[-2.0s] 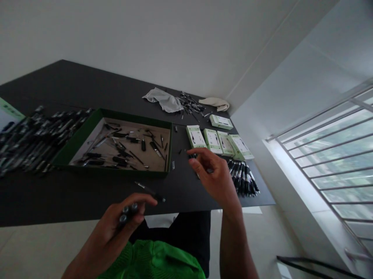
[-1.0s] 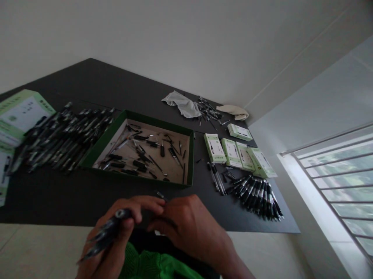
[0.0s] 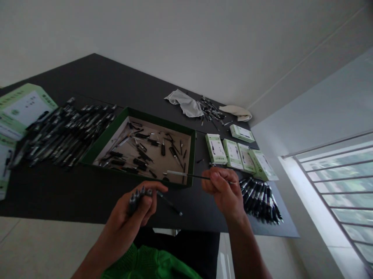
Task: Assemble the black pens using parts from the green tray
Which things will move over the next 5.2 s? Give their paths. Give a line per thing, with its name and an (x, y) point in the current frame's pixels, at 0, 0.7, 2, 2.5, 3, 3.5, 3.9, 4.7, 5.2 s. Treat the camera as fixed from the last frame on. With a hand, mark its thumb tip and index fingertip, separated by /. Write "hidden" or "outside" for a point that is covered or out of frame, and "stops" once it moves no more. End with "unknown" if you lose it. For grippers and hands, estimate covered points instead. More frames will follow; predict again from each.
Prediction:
bunch of black pens: (138, 199) (176, 234) (90, 221) (76, 203) (100, 186) (124, 192) (124, 200) (117, 197) (135, 212)
thin ink refill: (189, 175) (225, 228) hidden hidden hidden hidden hidden hidden hidden
silver pen tip: hidden hidden hidden hidden hidden hidden hidden (165, 153) (154, 190)
left hand: (152, 194)/(160, 198) (195, 229)/(198, 221) (121, 204)/(122, 217) (105, 189)/(110, 201) (119, 179)/(126, 186) (135, 188)/(139, 190) (138, 195)/(141, 200) (131, 191)/(141, 194) (145, 209)/(154, 214)
right hand: (211, 171)/(220, 193) (245, 211)/(267, 233) (229, 198)/(216, 206) (181, 179)/(179, 167) (166, 167)/(164, 171) (170, 175)/(168, 173) (167, 169)/(166, 164) (163, 157)/(160, 156) (153, 189)/(152, 187)

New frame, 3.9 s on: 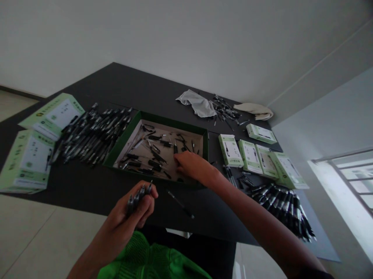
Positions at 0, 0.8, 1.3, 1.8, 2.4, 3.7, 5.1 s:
bunch of black pens: (138, 198) (132, 194) (147, 210) (156, 223) (161, 233) (144, 194) (157, 232)
silver pen tip: hidden (177, 153) (165, 191) (170, 213) (175, 224) (156, 184) (186, 242)
left hand: (150, 194)/(153, 199) (144, 190)/(154, 193) (157, 208)/(165, 215) (163, 226)/(168, 229) (159, 241)/(171, 216) (149, 192)/(149, 206) (166, 231)/(170, 240)
right hand: (179, 169)/(178, 164) (174, 157)/(171, 156) (164, 190)/(163, 187) (165, 218)/(177, 218) (166, 235)/(179, 228) (195, 138)/(196, 141) (176, 210)/(176, 200)

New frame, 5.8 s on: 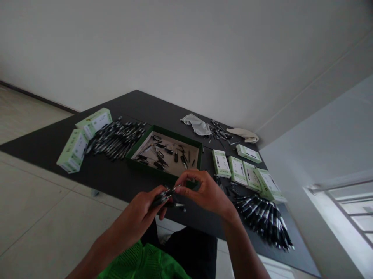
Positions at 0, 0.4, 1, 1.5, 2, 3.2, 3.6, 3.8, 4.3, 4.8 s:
bunch of black pens: (163, 197) (170, 203) (178, 209) (164, 202) (172, 198) (153, 190) (142, 189) (138, 186) (147, 183) (156, 189)
pair of black pens: hidden hidden hidden hidden (191, 187) (205, 197) stops
silver pen tip: (174, 188) (179, 195) hidden hidden hidden hidden hidden hidden hidden hidden
silver pen tip: hidden hidden hidden hidden hidden hidden hidden hidden (166, 144) (169, 178)
left hand: (167, 197)/(165, 210) (168, 204)/(172, 209) (172, 214)/(182, 212) (168, 201)/(174, 203) (184, 193)/(187, 202) (161, 188)/(162, 188) (147, 189)/(145, 195) (143, 186)/(143, 192) (151, 183)/(151, 192) (161, 188)/(159, 197)
right hand: (173, 188)/(176, 189) (180, 190)/(185, 195) (186, 196)/(196, 205) (179, 190)/(181, 201) (185, 190)/(179, 190) (202, 169)/(201, 166) (164, 144)/(166, 141) (164, 145)/(166, 142) (167, 147)/(166, 145) (169, 179)/(166, 177)

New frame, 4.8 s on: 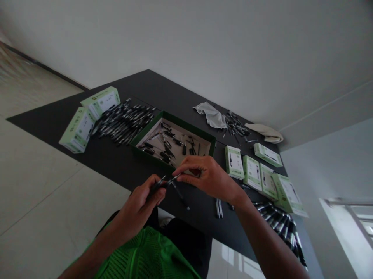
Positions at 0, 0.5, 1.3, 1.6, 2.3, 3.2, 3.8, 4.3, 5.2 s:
bunch of black pens: (159, 186) (165, 197) (166, 202) (167, 197) (202, 218) (165, 188) (158, 182) (154, 179) (173, 189)
black pen: hidden hidden hidden hidden (219, 216) (227, 197) (224, 189) stops
silver pen tip: (175, 177) (173, 192) (175, 197) (178, 192) (228, 210) hidden hidden hidden hidden
left hand: (165, 186)/(162, 195) (169, 198)/(167, 204) (169, 204)/(167, 210) (169, 202)/(170, 203) (206, 220)/(205, 220) (172, 188)/(173, 184) (159, 182)/(161, 191) (153, 182)/(159, 185) (177, 191)/(182, 184)
right hand: (175, 179)/(172, 176) (172, 187)/(182, 194) (175, 194)/(186, 204) (177, 194)/(184, 203) (227, 211)/(225, 223) (221, 181)/(222, 183) (227, 174)/(229, 177) (188, 136)/(187, 134) (204, 177)/(200, 173)

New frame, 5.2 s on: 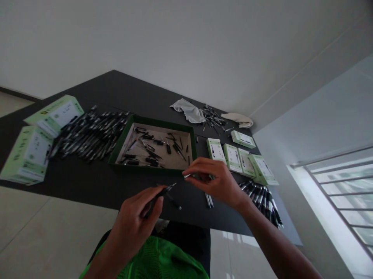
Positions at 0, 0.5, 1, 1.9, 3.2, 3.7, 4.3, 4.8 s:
bunch of black pens: (159, 197) (174, 208) (187, 222) (190, 225) (141, 190) (120, 184) (183, 202) (208, 190)
silver pen tip: (186, 176) (194, 197) (207, 215) hidden hidden hidden hidden hidden
left hand: (163, 198)/(167, 189) (184, 207)/(189, 196) (194, 222)/(199, 211) (192, 227)/(203, 217) (136, 181)/(143, 181) (124, 174)/(131, 180) (183, 197)/(189, 191) (194, 207)/(198, 199)
right hand: (186, 177)/(182, 174) (198, 200)/(192, 197) (207, 221)/(206, 220) (203, 219)/(205, 230) unknown

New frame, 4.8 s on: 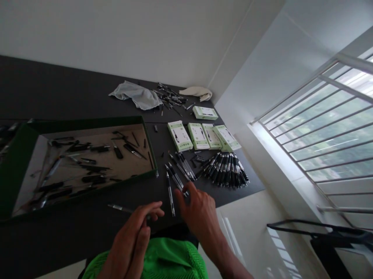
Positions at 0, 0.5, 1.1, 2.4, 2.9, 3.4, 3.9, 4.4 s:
black pen barrel: (122, 209) (122, 209) (144, 214) (110, 233) (57, 244) (48, 252) (40, 234) (50, 242)
thin ink refill: (137, 152) (137, 152) (137, 152) (137, 152) (134, 153) (131, 154) (67, 200) (77, 215)
left hand: (149, 224)/(158, 207) (133, 219)/(130, 232) (142, 214)/(143, 212) (114, 236)/(123, 242) (61, 241)/(80, 230) (44, 254)/(70, 246) (30, 247)/(65, 211) (42, 255)/(72, 215)
right hand: (179, 189)/(183, 191) (188, 181)/(185, 183) (203, 183)/(197, 183) (170, 193)/(162, 194) (117, 148)/(122, 142) (119, 145)/(124, 142) (57, 200)/(83, 183) (73, 218)/(86, 205)

